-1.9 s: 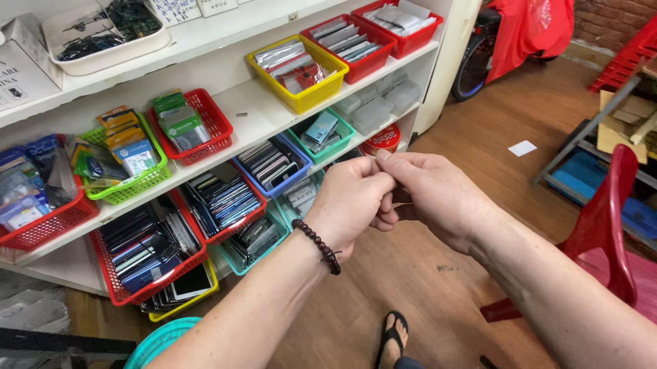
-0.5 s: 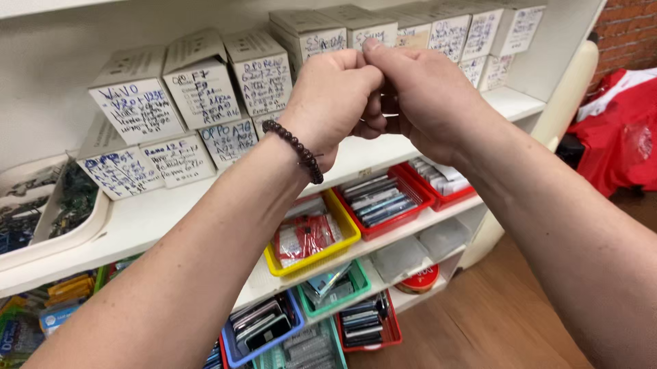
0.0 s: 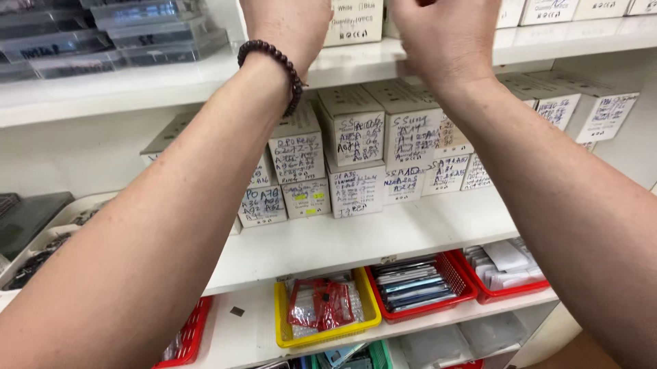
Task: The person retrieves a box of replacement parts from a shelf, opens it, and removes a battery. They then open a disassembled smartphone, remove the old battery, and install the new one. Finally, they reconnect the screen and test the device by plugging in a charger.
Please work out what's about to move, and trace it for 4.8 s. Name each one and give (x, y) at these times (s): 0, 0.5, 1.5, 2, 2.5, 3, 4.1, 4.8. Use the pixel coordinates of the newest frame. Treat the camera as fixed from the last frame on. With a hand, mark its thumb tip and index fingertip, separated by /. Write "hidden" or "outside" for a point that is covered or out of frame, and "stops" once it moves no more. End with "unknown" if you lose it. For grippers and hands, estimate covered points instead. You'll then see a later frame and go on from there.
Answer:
white cardboard parts box: (354, 18) (334, 3) outside outside (562, 85) outside hidden hidden
right hand: outside/(404, 17) outside/(339, 1) outside outside outside outside unknown

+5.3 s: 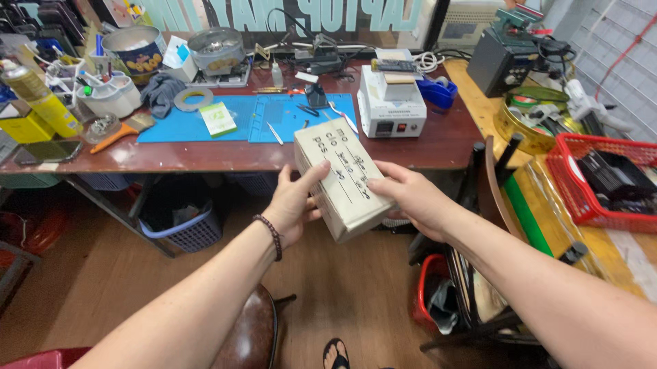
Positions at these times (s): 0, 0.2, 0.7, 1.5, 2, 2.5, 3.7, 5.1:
white cardboard parts box: (343, 176) (340, 139) (429, 45) (511, 79) (513, 73) (507, 77) (520, 71) (519, 75)
left hand: (324, 168)/(290, 165) (339, 152)/(307, 144) (431, 86)/(407, 85) (479, 137)/(475, 128) (484, 135)/(473, 114) (483, 146)/(468, 134) (484, 112)/(477, 104) (505, 114)/(510, 121)
right hand: (370, 185)/(366, 165) (356, 175)/(372, 134) (426, 115)/(448, 70) (490, 136)/(508, 120) (498, 141)/(507, 131) (489, 141)/(498, 116) (518, 149)/(524, 150) (524, 138)/(523, 137)

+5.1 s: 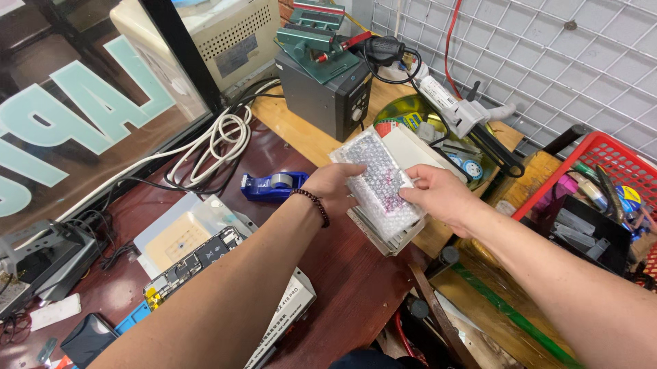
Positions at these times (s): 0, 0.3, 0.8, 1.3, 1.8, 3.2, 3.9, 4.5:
bubble wrap sleeve: (378, 182) (406, 156) (382, 179) stops
white printed envelope marked XS: hidden hidden hidden (379, 197) (401, 178) (340, 125) (357, 146) (372, 135)
left hand: (362, 166)/(369, 161) (359, 172)/(358, 157) (349, 176)/(352, 159) (354, 180)/(353, 165) (351, 177)/(349, 163) (286, 90)/(313, 108) (299, 172)/(318, 171) (267, 165)/(283, 167)
right hand: (404, 190)/(398, 181) (424, 177)/(430, 166) (401, 199)/(402, 185) (396, 211)/(401, 208) (430, 180)/(426, 179) (388, 133)/(369, 134) (408, 90)/(386, 92) (419, 94)/(405, 76)

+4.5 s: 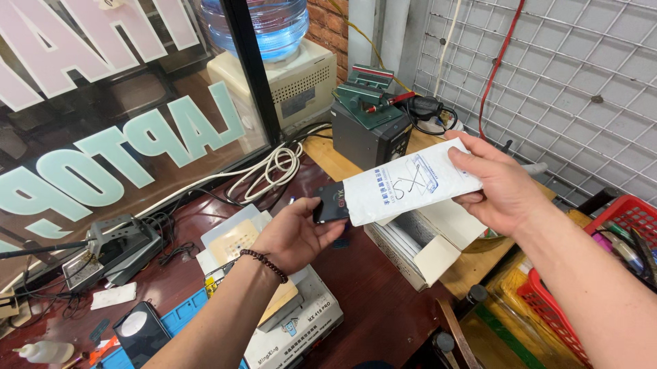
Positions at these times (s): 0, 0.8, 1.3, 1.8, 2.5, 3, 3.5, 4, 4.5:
white printed envelope marked XS: (411, 182) (463, 202) (460, 227) (465, 207) (459, 220) (431, 218) (409, 223) stops
black replacement phone screen: (333, 202) (330, 190) (345, 201) (390, 228) (398, 227) (376, 205) (340, 192) (290, 204) (214, 218)
left hand: (316, 199)/(329, 201) (293, 182)/(305, 185) (308, 184)/(323, 187) (362, 201)/(374, 201) (368, 201)/(381, 202) (348, 181)/(362, 184) (307, 157)/(340, 161) (238, 174)/(269, 179) (195, 218)/(207, 212)
right hand: (455, 152)/(443, 137) (490, 191)/(499, 169) (482, 211)/(483, 201) (491, 202)/(490, 185) (465, 199)/(462, 190) (435, 204)/(420, 192) (394, 195)/(384, 173) (328, 199)/(313, 197) (226, 234)/(208, 217)

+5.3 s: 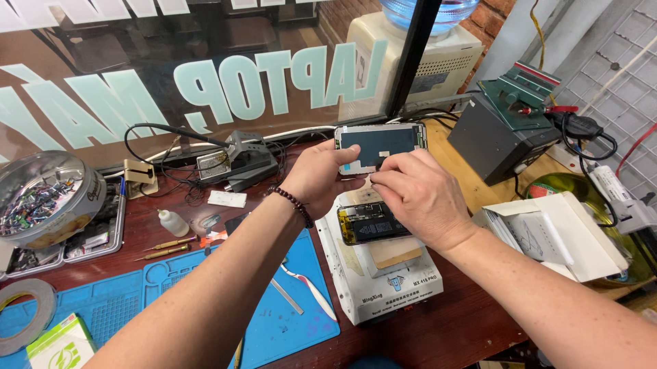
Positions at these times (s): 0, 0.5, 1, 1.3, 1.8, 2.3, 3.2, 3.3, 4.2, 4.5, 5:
black replacement phone screen: (380, 147) (365, 179) (376, 188) stops
left hand: (354, 149)/(363, 147) (342, 190)/(343, 192) (351, 197)/(354, 198) (351, 197)/(355, 197) (354, 196)/(355, 197) (354, 196)/(358, 194) (352, 193)/(354, 194) (353, 192)/(355, 192) (354, 195)/(356, 195) stops
right hand: (376, 190)/(375, 180) (406, 201)/(401, 196) (402, 214)/(396, 206) (399, 218)/(392, 209) (384, 223)/(374, 217) (380, 228)/(372, 221) (387, 215)/(378, 209) (389, 217)/(379, 210) (380, 226)/(370, 220) (381, 228)/(370, 220) (374, 229)/(371, 226)

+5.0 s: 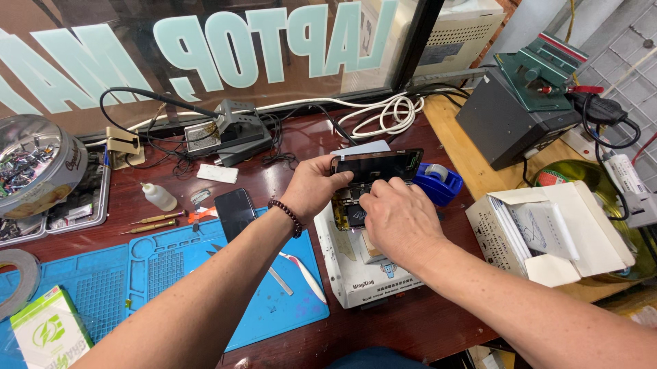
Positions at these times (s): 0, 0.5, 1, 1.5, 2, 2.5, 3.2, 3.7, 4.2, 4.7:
right hand: (372, 212)/(368, 208) (378, 207)/(376, 195) (388, 204)/(377, 199) (379, 208)/(366, 201) (377, 210)/(367, 201) (378, 211)/(368, 201) (371, 210)/(366, 205) (376, 208)/(371, 189) (391, 200)/(384, 186) (383, 207)/(371, 201)

